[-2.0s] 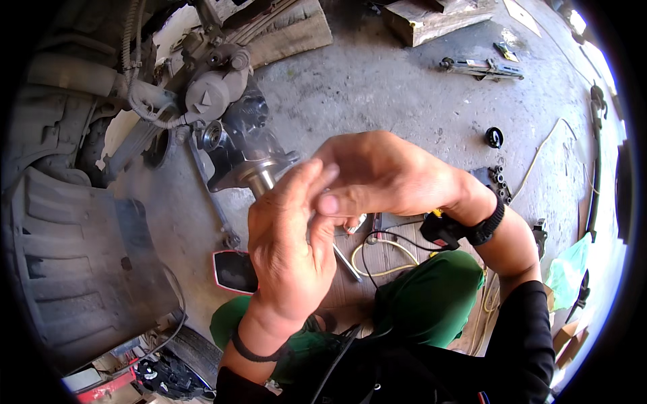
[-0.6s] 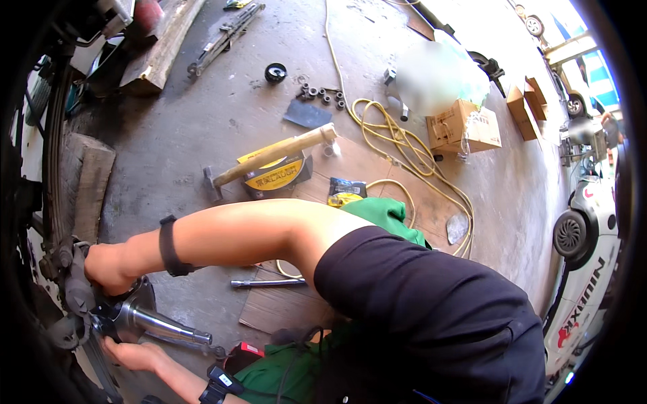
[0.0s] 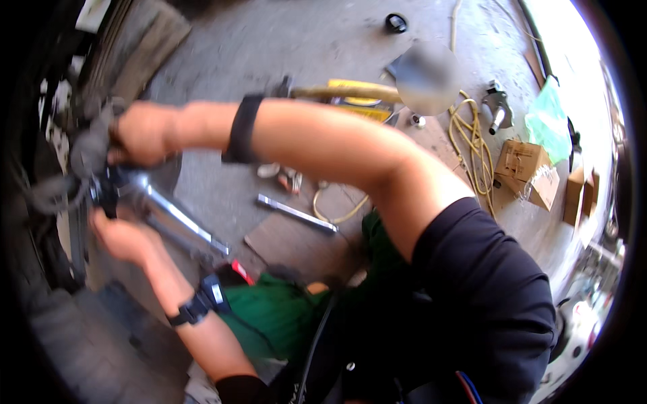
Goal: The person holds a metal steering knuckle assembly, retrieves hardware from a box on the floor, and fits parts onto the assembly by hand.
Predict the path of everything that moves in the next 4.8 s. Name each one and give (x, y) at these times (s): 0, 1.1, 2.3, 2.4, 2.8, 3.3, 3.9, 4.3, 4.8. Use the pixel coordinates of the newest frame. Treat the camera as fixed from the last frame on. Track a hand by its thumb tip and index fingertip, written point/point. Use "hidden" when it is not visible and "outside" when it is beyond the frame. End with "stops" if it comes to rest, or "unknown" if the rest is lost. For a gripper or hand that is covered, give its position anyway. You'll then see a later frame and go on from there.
metal steering knuckle with spindle: (129, 188) (147, 194) (145, 192) (146, 193) (147, 192) (137, 188) (169, 199) (173, 193) (156, 190)
left hand: (99, 212)/(100, 202) (106, 209)/(106, 192) (105, 208)/(108, 191) (105, 207)/(108, 191) (108, 203)/(109, 186) (106, 200)/(108, 188) (96, 203)/(106, 195) (90, 205)/(99, 193) (97, 204)/(96, 191)
right hand: (114, 165)/(124, 151) (137, 154)/(130, 146) (125, 156)/(140, 145) (125, 155)/(141, 144) (122, 145)/(148, 138) (126, 149)/(141, 137) (126, 147)/(131, 138) (130, 136)/(134, 130) (142, 72)/(173, 68)

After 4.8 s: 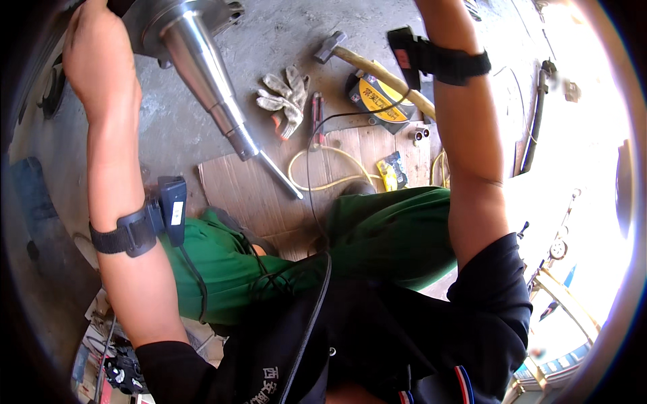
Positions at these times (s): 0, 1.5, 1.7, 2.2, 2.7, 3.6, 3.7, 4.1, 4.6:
metal steering knuckle with spindle: (180, 28) (172, 21) (177, 19) (176, 33) (182, 43) (169, 35) (169, 32) (160, 44) (198, 9)
left hand: (93, 4)/outside (189, 68)/(218, 87) (233, 48)/(250, 77) (180, 101)/(201, 100) (232, 77)/(245, 79) (157, 117)/(187, 117) (149, 100)/(190, 107) (148, 96)/(187, 101) (279, 2)/(313, 12)
right hand: outside (190, 95)/(205, 112) (209, 91)/(222, 107) (167, 131)/(166, 121) (233, 124)/(238, 139) (150, 126)/(162, 123) (142, 122)/(149, 120) (145, 136)/(152, 134) (283, 56)/(287, 55)

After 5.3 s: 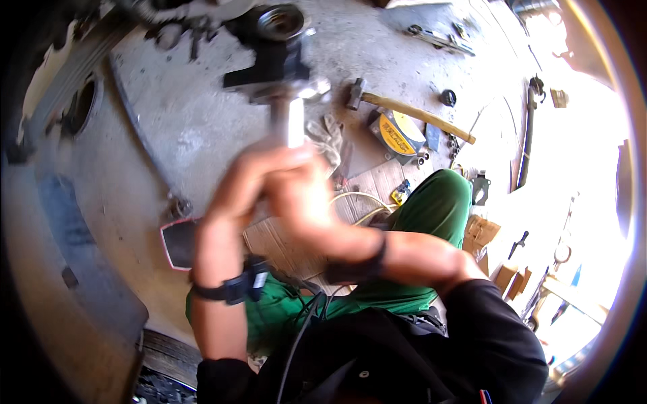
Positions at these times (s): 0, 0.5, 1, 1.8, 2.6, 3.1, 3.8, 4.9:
metal steering knuckle with spindle: (280, 77) (253, 96) (291, 73) (250, 97) (286, 75) (257, 83) (281, 80) (286, 75)
left hand: (303, 152)/(323, 157) (282, 157)/(291, 143) (360, 90)/(362, 94) (254, 161)/(264, 151) (351, 97)/(359, 104) (244, 152)/(253, 143) (329, 118)/(338, 118) (276, 170)/(287, 155)
right hand: (272, 170)/(273, 165) (268, 187)/(268, 172) (359, 137)/(355, 126) (227, 182)/(229, 179) (353, 139)/(357, 131) (225, 163)/(224, 159) (339, 151)/(334, 154) (285, 156)/(282, 168)

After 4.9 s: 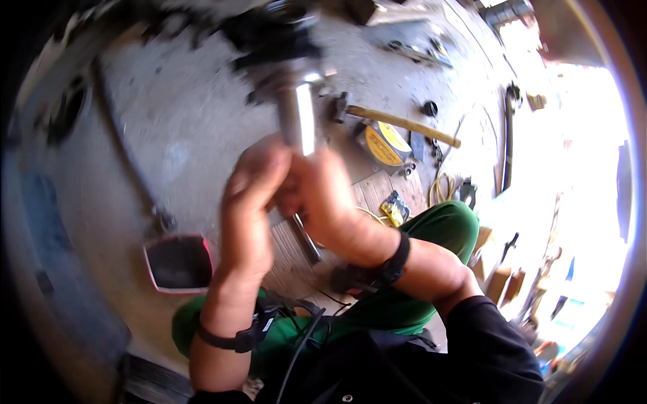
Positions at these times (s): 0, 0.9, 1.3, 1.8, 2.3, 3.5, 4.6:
metal steering knuckle with spindle: (284, 66) (236, 101) (244, 98) (233, 104) (214, 103) (278, 69) (256, 75)
left hand: (276, 153)/(284, 146) (296, 140)/(294, 138) (316, 137)/(302, 134) (303, 156)/(290, 147) (253, 154)/(240, 154) (333, 97)/(334, 108) (255, 123)/(291, 128)
right hand: (281, 150)/(277, 165) (288, 183)/(283, 199) (295, 175)/(269, 167) (279, 182)/(275, 175) (201, 170)/(200, 156) (330, 139)/(322, 143) (258, 155)/(261, 162)

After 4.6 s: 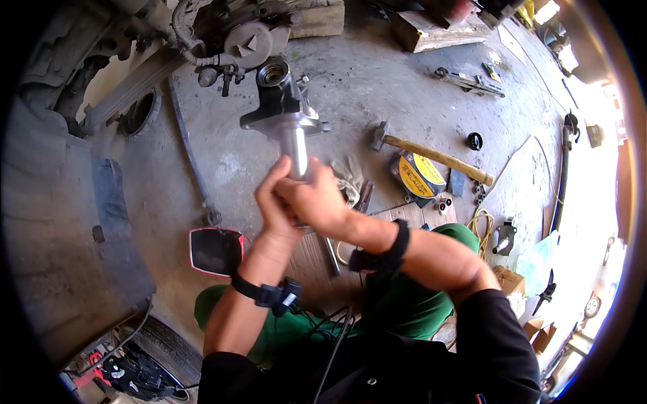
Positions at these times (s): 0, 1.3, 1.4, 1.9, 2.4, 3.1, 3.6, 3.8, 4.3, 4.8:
metal steering knuckle with spindle: (284, 114) (285, 112) (282, 113) (279, 118) (286, 114) (305, 107) (316, 103) (311, 104) (286, 111) (279, 115)
left hand: (278, 155)/(311, 159) (261, 159)/(283, 171) (258, 161)/(282, 176) (249, 154)/(273, 164) (253, 164)/(282, 167) (337, 133)/(365, 124) (272, 178)/(295, 180) (261, 194)/(285, 198) (243, 163)/(264, 165) (257, 156)/(269, 150)
right hand: (280, 179)/(285, 184) (274, 169)/(279, 179) (268, 170)/(278, 181) (273, 161)/(269, 170) (272, 157)/(276, 169) (337, 134)/(348, 139) (343, 131)/(357, 133) (340, 132)/(354, 133) (273, 159)/(276, 175) (251, 164)/(245, 174)

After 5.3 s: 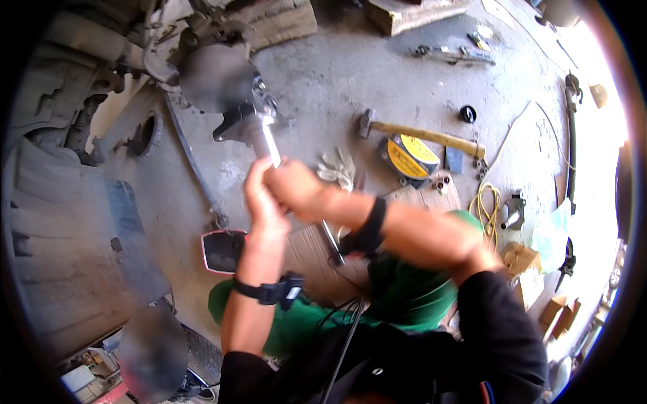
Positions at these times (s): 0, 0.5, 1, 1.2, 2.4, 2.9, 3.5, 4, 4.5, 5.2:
metal steering knuckle with spindle: (251, 119) (251, 122) (240, 127) (233, 130) (230, 147) (235, 161) (242, 104) (219, 118) stops
left hand: (260, 156)/(280, 158) (311, 111)/(328, 114) (270, 162)/(291, 164) (263, 172)/(283, 168) (262, 144)/(273, 126) (257, 131)/(269, 120) (240, 130)/(265, 118) (270, 157)/(277, 165) (269, 189)/(272, 196) (320, 201)/(318, 204)
right hand: (264, 174)/(263, 182) (322, 133)/(326, 137) (269, 170)/(277, 166) (257, 183)/(259, 188) (299, 164)/(308, 166) (292, 165)/(302, 170) (467, 179)/(461, 182) (429, 229)/(425, 232) (428, 204)/(441, 191) (435, 165)/(429, 161)

